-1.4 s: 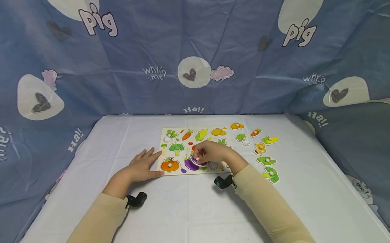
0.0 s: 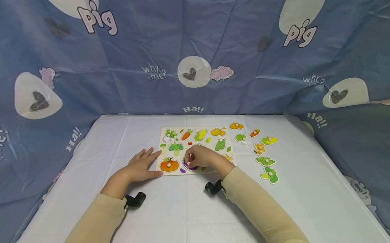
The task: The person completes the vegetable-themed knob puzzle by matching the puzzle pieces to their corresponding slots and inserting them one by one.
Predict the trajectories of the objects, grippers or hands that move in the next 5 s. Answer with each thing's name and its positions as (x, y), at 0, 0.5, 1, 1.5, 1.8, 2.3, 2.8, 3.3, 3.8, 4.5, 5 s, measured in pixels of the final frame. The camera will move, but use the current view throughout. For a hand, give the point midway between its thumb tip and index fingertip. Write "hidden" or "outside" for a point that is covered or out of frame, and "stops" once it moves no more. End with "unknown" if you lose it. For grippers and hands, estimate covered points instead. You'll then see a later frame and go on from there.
right hand: (184, 165) (184, 165) (192, 159) (209, 156) (225, 156) (245, 160) (255, 168) (263, 173) (264, 176) (265, 177) (260, 173)

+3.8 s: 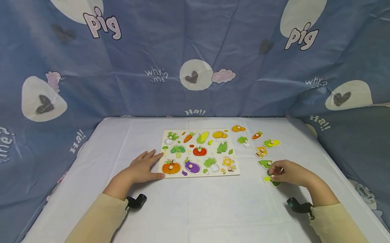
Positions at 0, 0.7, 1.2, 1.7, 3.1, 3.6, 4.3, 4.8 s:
green broccoli puzzle piece: (272, 179) (272, 179) (268, 174) (252, 164) (203, 150) (189, 149) (179, 152) (179, 152)
right hand: (266, 178) (267, 179) (263, 176) (248, 166) (200, 151) (186, 151) (176, 153) (176, 154)

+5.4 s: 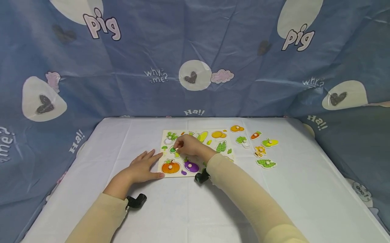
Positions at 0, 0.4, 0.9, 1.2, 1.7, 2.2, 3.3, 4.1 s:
right hand: (172, 151) (171, 151) (173, 147) (181, 145) (201, 142) (219, 142) (252, 156) (260, 163)

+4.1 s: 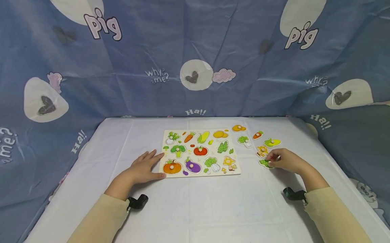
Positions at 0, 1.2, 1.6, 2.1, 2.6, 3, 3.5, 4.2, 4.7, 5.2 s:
green pea pod puzzle piece: (268, 163) (265, 162) (258, 158) (244, 152) (233, 149) (225, 148) (221, 148) stops
right hand: (262, 164) (262, 162) (255, 158) (241, 152) (229, 148) (222, 147) (217, 148) (218, 148) (218, 148) (222, 147)

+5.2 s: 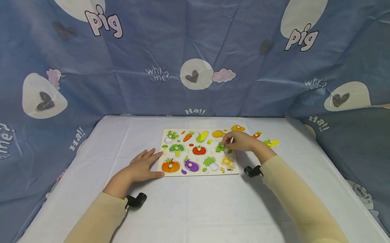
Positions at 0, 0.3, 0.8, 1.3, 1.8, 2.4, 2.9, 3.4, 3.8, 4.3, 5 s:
orange mushroom puzzle piece: (260, 153) (260, 153) (260, 153) (260, 153) (260, 153) (260, 152) (260, 152) (259, 153) (258, 155) (249, 157) (235, 164)
right hand: (221, 147) (228, 147) (241, 147) (253, 149) (258, 149) (256, 151) (256, 152) (255, 152) (252, 153) (245, 156) (232, 163)

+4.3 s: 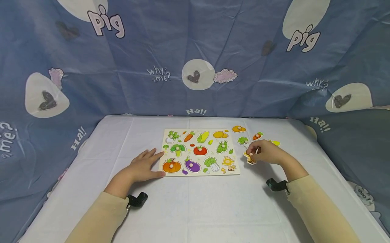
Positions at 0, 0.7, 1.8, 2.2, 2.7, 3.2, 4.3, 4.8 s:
orange mushroom puzzle piece: (250, 158) (237, 164) (229, 164) stops
right hand: (246, 157) (233, 163) (224, 164) (223, 165) (227, 162) (238, 155) (263, 145) (265, 142)

